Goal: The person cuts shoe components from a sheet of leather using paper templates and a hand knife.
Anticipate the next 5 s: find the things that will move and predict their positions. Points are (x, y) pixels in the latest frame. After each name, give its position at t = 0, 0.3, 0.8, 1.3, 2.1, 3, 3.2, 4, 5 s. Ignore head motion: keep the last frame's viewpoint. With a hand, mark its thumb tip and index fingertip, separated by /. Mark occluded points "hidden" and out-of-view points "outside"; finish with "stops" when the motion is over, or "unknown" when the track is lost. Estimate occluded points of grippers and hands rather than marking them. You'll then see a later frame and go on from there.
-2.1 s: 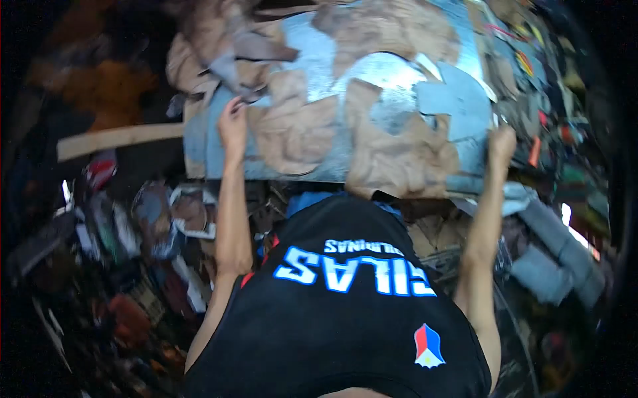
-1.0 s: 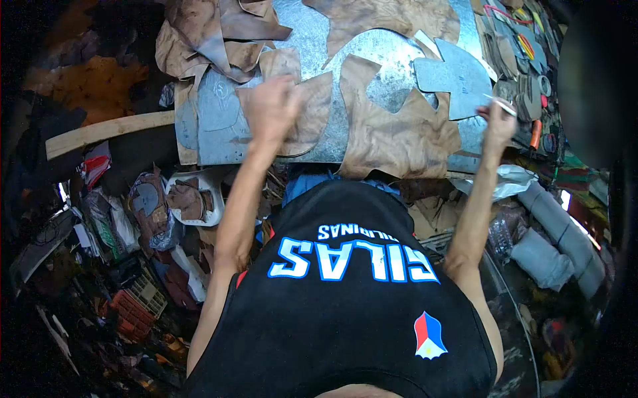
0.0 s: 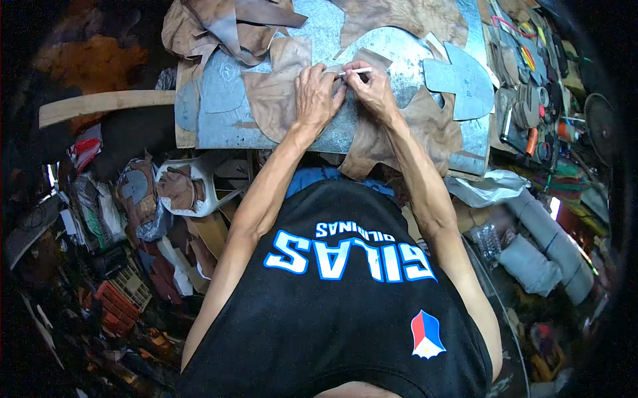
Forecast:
white marking pen: (357, 71) (347, 74) (353, 72) (349, 76) (372, 80) (349, 98) (349, 111) hidden hidden
rounded leather shoe piece with tab: (286, 95) (286, 95) (286, 95) (286, 95) (286, 95) (299, 92) (300, 105) (223, 205) (183, 185)
left hand: (342, 90)/(335, 74) (340, 92)/(330, 77) (341, 92)/(329, 81) (330, 85)/(324, 74) (291, 84)/(283, 69) (267, 103)/(255, 95) (268, 114)/(257, 102) (199, 201)/(204, 184) (193, 199)/(196, 198)
right hand: (349, 72)/(346, 70) (343, 76)/(342, 73) (347, 73)/(342, 74) (343, 77)/(344, 74) (374, 61)/(365, 64) (331, 98)/(329, 94) (332, 113)/(336, 113) (222, 159)/(231, 148) (257, 193)/(251, 186)

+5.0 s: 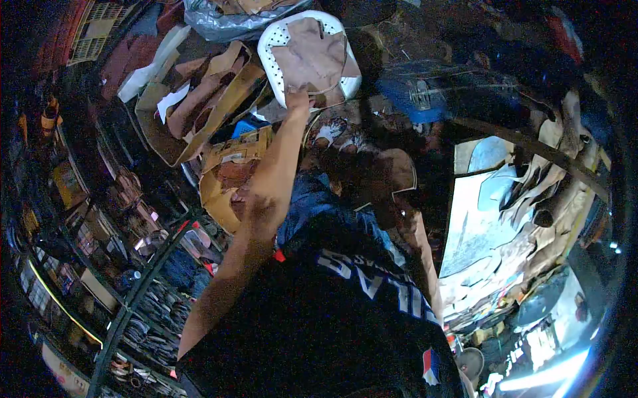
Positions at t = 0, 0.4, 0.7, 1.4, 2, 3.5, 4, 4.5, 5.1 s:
white marking pen: hidden hidden hidden (345, 87) (349, 92) (374, 152) (369, 172) (388, 242) (399, 305)
rounded leather shoe piece with tab: (313, 57) (311, 51) (306, 50) (169, 147) (190, 169) (313, 68) (316, 62) (310, 56) (310, 56)
rounded leather shoe piece with tab: (387, 179) (386, 178) (390, 166) (304, 56) (318, 66) hidden hidden hidden hidden
stack of rounded leather shoe pieces: (317, 72) (313, 59) (306, 54) (168, 151) (190, 173) (313, 72) (314, 67) (311, 60) (311, 60)
left hand: (304, 83)/(302, 82) (301, 77)/(299, 78) (295, 71)/(297, 70) (171, 176)/(173, 175) (194, 200)/(193, 196) (306, 95)/(300, 91) (314, 93)/(307, 88) (313, 107)/(315, 111) (446, 280)/(445, 272)
right hand: (392, 219)/(390, 203) (397, 222)/(396, 205) (394, 198)/(394, 181) (326, 90)/(328, 77) (334, 94)/(343, 82) (365, 147)/(369, 142) (360, 169)/(366, 164) (362, 205)/(361, 206) (406, 302)/(403, 294)

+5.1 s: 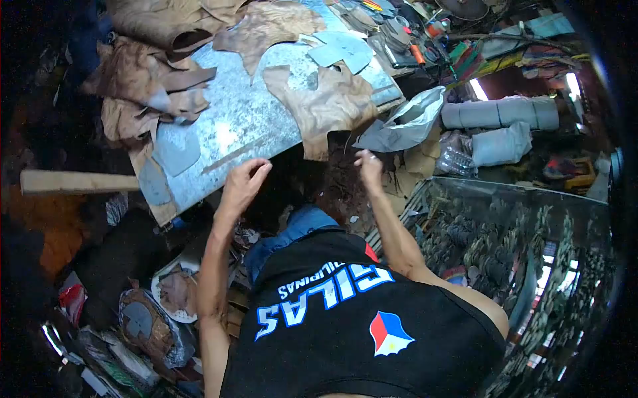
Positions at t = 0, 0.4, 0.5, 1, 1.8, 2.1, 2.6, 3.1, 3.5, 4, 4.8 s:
white marking pen: (370, 156) (375, 49) (371, 43) hidden hidden hidden hidden hidden (387, 127) (389, 118) (384, 120)
blue-grey shoe template: (341, 50) (341, 50) (342, 51) (347, 53) (197, 173) (165, 259) (139, 318) stops
notched brown leather remnant: (327, 105) (327, 105) (327, 105) (327, 105) (327, 105) (327, 105) (327, 105) (327, 105) (322, 114) (319, 130) (303, 125)
left hand: (269, 168)/(266, 167) (336, 114)/(328, 94) (343, 110)/(335, 88) (357, 101)/(341, 85) (202, 225)/(196, 212) (176, 309)/(171, 300) (145, 304)/(147, 298) (231, 149)/(232, 143) (281, 88)/(267, 80) (280, 77)/(272, 77) (265, 71)/(263, 72)
right hand: (362, 150)/(355, 156) (367, 50)/(373, 50) (361, 46)/(369, 46) (366, 40)/(361, 40) (249, 177)/(253, 181) (219, 227)/(227, 224) (240, 214)/(246, 209) (314, 174)/(312, 176) (382, 120)/(380, 122) (378, 115)/(384, 124) (376, 125)/(377, 131)

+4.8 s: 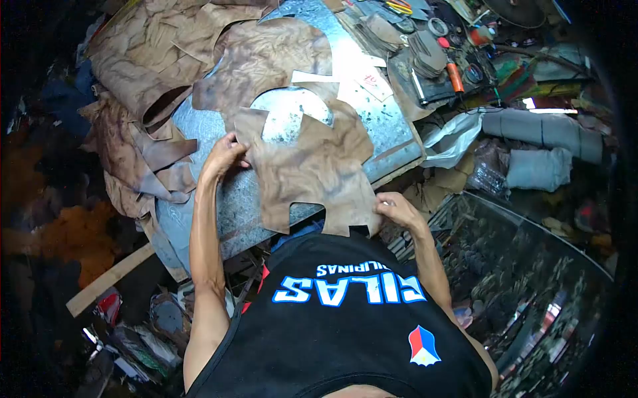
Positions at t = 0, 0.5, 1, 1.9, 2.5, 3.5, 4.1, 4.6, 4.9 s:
white marking pen: (387, 203) (409, 198) (407, 79) (405, 84) stops
notched brown leather remnant: (309, 171) (334, 171) (326, 168) (322, 175) (322, 175) (322, 175) (321, 175) (232, 166) (125, 168)
metal hand knife: (419, 89) (419, 89) (396, 92) (344, 101) (336, 100) (355, 129) (390, 135) (382, 84) (366, 123)
left hand: (248, 143)/(248, 138) (258, 121)/(256, 110) (311, 129)/(305, 117) (330, 106)/(320, 90) (325, 103)/(321, 91) (228, 150)/(223, 141) (251, 162)/(246, 149) (150, 194)/(151, 182) (109, 202)/(100, 203)
right hand: (376, 210)/(377, 214) (405, 192)/(407, 193) (408, 81)/(409, 78) (353, 106)/(342, 94) (346, 103)/(332, 94) (350, 134)/(353, 112) (368, 143)/(365, 134) (344, 90)/(346, 69) (346, 124)/(347, 114)

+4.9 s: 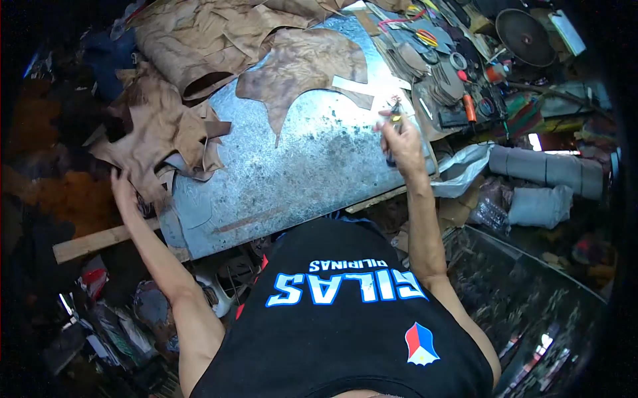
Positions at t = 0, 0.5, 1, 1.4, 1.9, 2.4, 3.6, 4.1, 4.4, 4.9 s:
notched brown leather remnant: (150, 137) (179, 127) stops
wrinkled brown leather remnant: (302, 68) (302, 68) (302, 68) (302, 68) (306, 60) (311, 150) (326, 137) (323, 132) stops
metal hand knife: (395, 127) (386, 157) (392, 157) (391, 157) (384, 162) (409, 161) (392, 147) (325, 154) (298, 156) (311, 172)
left hand: (126, 164)/(116, 164) (194, 95)/(183, 87) (308, 106)/(296, 89) (295, 96)/(293, 83) (300, 87)/(301, 84) (277, 174)/(292, 162) (290, 158)/(288, 151) (289, 157)/(285, 144) stops
right hand: (380, 124)/(380, 116) (379, 155)/(378, 156) (386, 158)/(382, 157) (386, 158)/(383, 156) (376, 152)/(375, 154) (397, 156)/(396, 158) (380, 147)/(383, 150) (334, 157)/(326, 140) (303, 160)/(296, 150) (318, 181)/(312, 168)

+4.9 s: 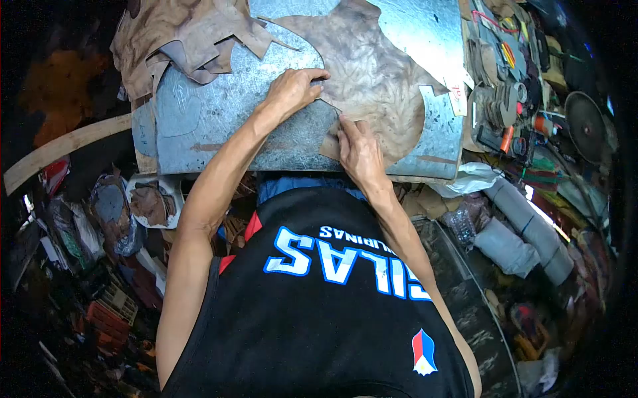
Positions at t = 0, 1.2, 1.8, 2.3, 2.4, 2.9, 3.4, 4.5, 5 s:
wrinkled brown leather remnant: (369, 82) (369, 82) (369, 82) (370, 84) (360, 59) (163, 20) stops
metal hand knife: (341, 121) (464, 221) (487, 198) (443, 158) (443, 161) (443, 158) (449, 150) (444, 154) (441, 102)
pointed tan leather remnant: hidden hidden hidden hidden hidden outside outside (342, 92) (342, 92)
left hand: (321, 89)/(325, 75) (378, 155)/(385, 123) (366, 139)/(362, 110) (354, 65)/(342, 42) (336, 39)/(323, 12) (151, 31)/(126, 24) outside (313, 145)/(314, 154) (297, 106)/(290, 92)
right hand: (344, 135)/(343, 117) (484, 209)/(481, 209) (503, 192)/(500, 193) (455, 134)/(449, 131) (457, 135)/(451, 133) (455, 133)/(448, 131) (454, 131)/(447, 130) (451, 130)/(445, 130) (438, 106)/(448, 99)

